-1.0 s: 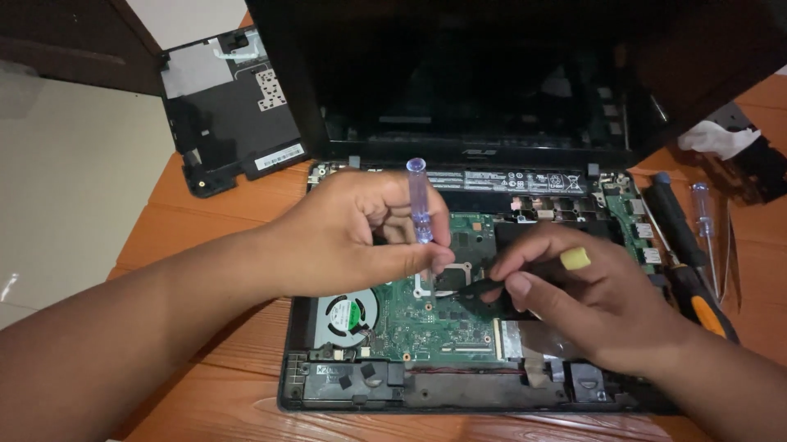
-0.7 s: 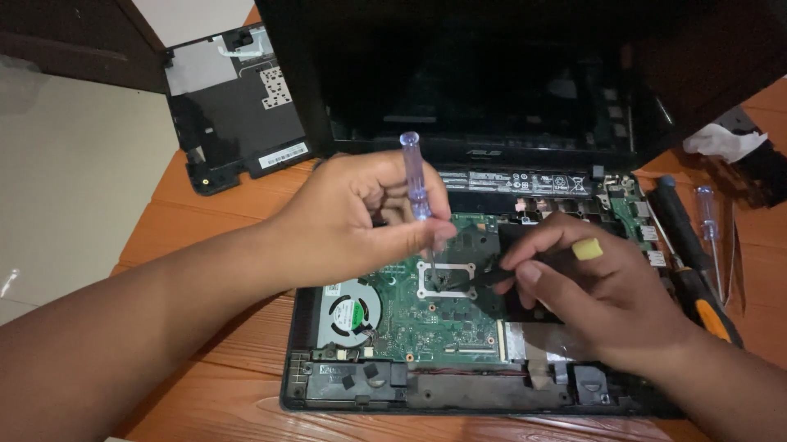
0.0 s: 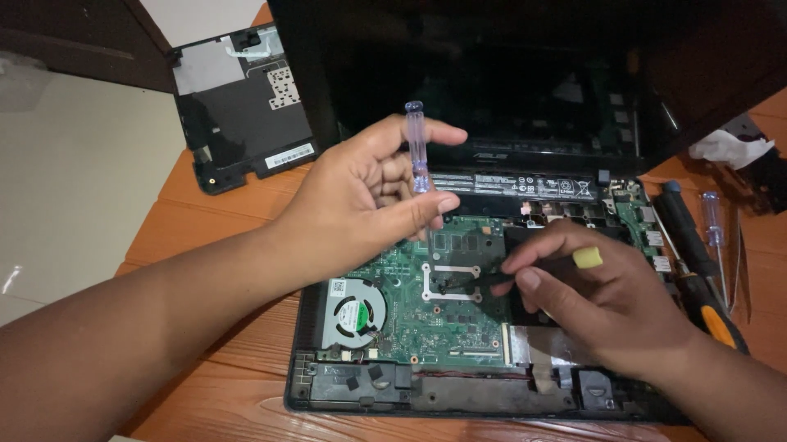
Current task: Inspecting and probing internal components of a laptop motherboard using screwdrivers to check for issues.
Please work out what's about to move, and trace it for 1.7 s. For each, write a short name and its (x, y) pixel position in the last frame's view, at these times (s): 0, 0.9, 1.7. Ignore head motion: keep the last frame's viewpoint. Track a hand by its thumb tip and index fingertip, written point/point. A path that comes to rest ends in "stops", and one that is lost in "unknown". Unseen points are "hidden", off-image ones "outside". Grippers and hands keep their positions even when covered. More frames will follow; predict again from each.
clear purple-handled screwdriver: (421, 182) (424, 198) (419, 207)
black tweezers: (497, 279) (494, 292) (491, 294)
left hand: (452, 206)/(463, 138) (457, 223)/(450, 97) (445, 223)/(460, 144)
right hand: (525, 273)/(508, 272) (520, 291)/(506, 283) (526, 281)/(503, 285)

